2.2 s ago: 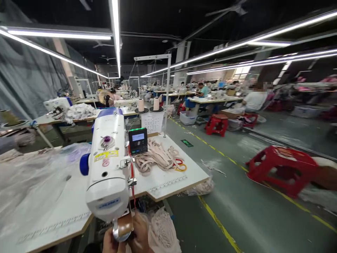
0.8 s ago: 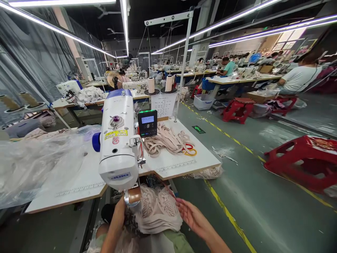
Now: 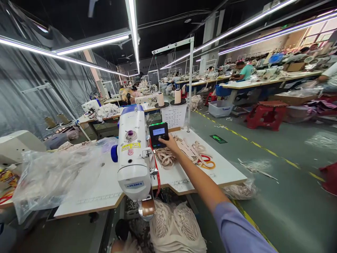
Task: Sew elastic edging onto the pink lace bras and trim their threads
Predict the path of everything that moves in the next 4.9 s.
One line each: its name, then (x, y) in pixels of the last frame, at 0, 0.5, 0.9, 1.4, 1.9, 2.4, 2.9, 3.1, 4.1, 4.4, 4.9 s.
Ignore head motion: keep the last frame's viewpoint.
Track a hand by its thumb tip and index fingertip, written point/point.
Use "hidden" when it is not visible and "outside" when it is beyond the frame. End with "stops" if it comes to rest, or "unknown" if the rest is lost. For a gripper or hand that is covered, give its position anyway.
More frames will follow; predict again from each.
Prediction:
pink lace bra: hidden outside outside (157, 231) (157, 229) (151, 230) (159, 232) (165, 228) (154, 221) (154, 219) (154, 218)
right hand: (159, 138)/(163, 135) outside (161, 231)/(167, 236) (153, 206)/(159, 213) (153, 203)/(157, 204) (164, 240)/(150, 223) (178, 238)/(175, 247) (181, 252)/outside (152, 206)/(160, 211) (153, 204)/(157, 204) (154, 202)/(158, 200)

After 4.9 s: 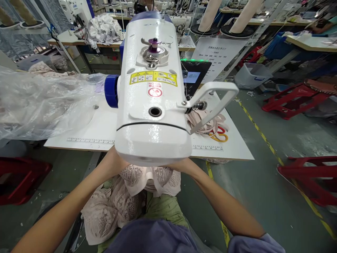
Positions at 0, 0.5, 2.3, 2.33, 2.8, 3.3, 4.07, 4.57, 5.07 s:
pink lace bra: (151, 179) (145, 179) (150, 183) (150, 183) (151, 181) (152, 180) (160, 182) (158, 185) (175, 169)
pink lace bra: hidden hidden hidden hidden hidden hidden (108, 207) (110, 210) (147, 235)
left hand: (139, 155)/(132, 156) (134, 154)/(125, 157) (134, 157)/(133, 161) (134, 157)/(133, 160) (137, 189)/(128, 169) (137, 189)/(134, 173) (153, 195)/(157, 183) (101, 224)/(97, 237) (135, 205)/(136, 210)
right hand: (154, 164)/(157, 161) (162, 174)/(153, 164) (149, 163)/(158, 169) (149, 163)/(159, 170) (161, 166)/(171, 174) (167, 171)/(172, 180) (163, 174)/(164, 163) (139, 193)/(142, 176) unknown

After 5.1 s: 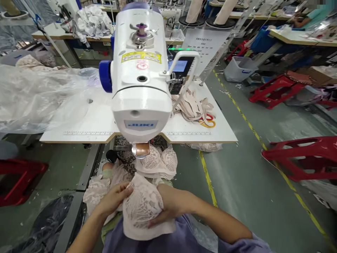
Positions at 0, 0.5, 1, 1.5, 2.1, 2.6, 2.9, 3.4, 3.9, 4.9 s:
pink lace bra: (145, 207) (152, 193) (145, 177) (146, 165) (144, 165) (147, 165) (158, 165) (150, 168) (147, 160) (148, 158)
left hand: (133, 184)/(135, 190) (155, 178)/(148, 185) (144, 159)/(134, 167) (132, 145)/(129, 150) (129, 144)/(124, 150) (128, 144)/(126, 150) (134, 157)/(135, 152) (145, 164)/(134, 170) (134, 144)/(130, 147) (134, 138)/(124, 141)

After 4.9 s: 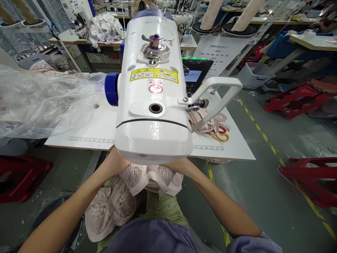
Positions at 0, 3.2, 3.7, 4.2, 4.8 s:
pink lace bra: (153, 179) (158, 229) (148, 184) (150, 182) (148, 181)
left hand: (139, 154)/(128, 157) (152, 195)/(137, 200) (138, 158)/(139, 157) (132, 157)/(132, 160) (129, 159)/(128, 152)
right hand: (152, 162)/(156, 162) (152, 197)/(154, 198) (149, 164)/(160, 172) (148, 161)/(155, 167) (153, 162)/(161, 170)

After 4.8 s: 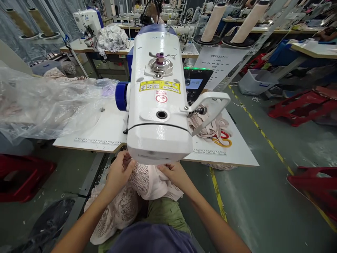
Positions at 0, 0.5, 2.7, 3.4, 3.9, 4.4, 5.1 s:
pink lace bra: (152, 181) (154, 181) (177, 175) stops
pink lace bra: hidden (107, 209) (167, 221) (156, 187) (149, 185) (155, 188) (167, 219)
left hand: (133, 160)/(132, 154) (147, 194)/(140, 177) unknown
right hand: (157, 165)/(164, 172) (164, 168)/(170, 178) (159, 211)/(157, 198) (156, 163)/(161, 171) (157, 181)/(149, 171) (171, 190)/(167, 199) (166, 209)/(159, 213)

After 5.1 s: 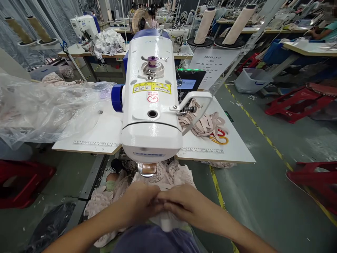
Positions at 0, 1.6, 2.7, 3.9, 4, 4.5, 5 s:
pink lace bra: (164, 214) (154, 179) (164, 198) (152, 181) (152, 181) (153, 180) (158, 181)
right hand: (164, 206)/(157, 210) (156, 162)/(157, 156) (167, 184)/(166, 185) (151, 164)/(161, 172) (153, 164)/(164, 172) (165, 169)/(175, 178) (183, 173)/(193, 182)

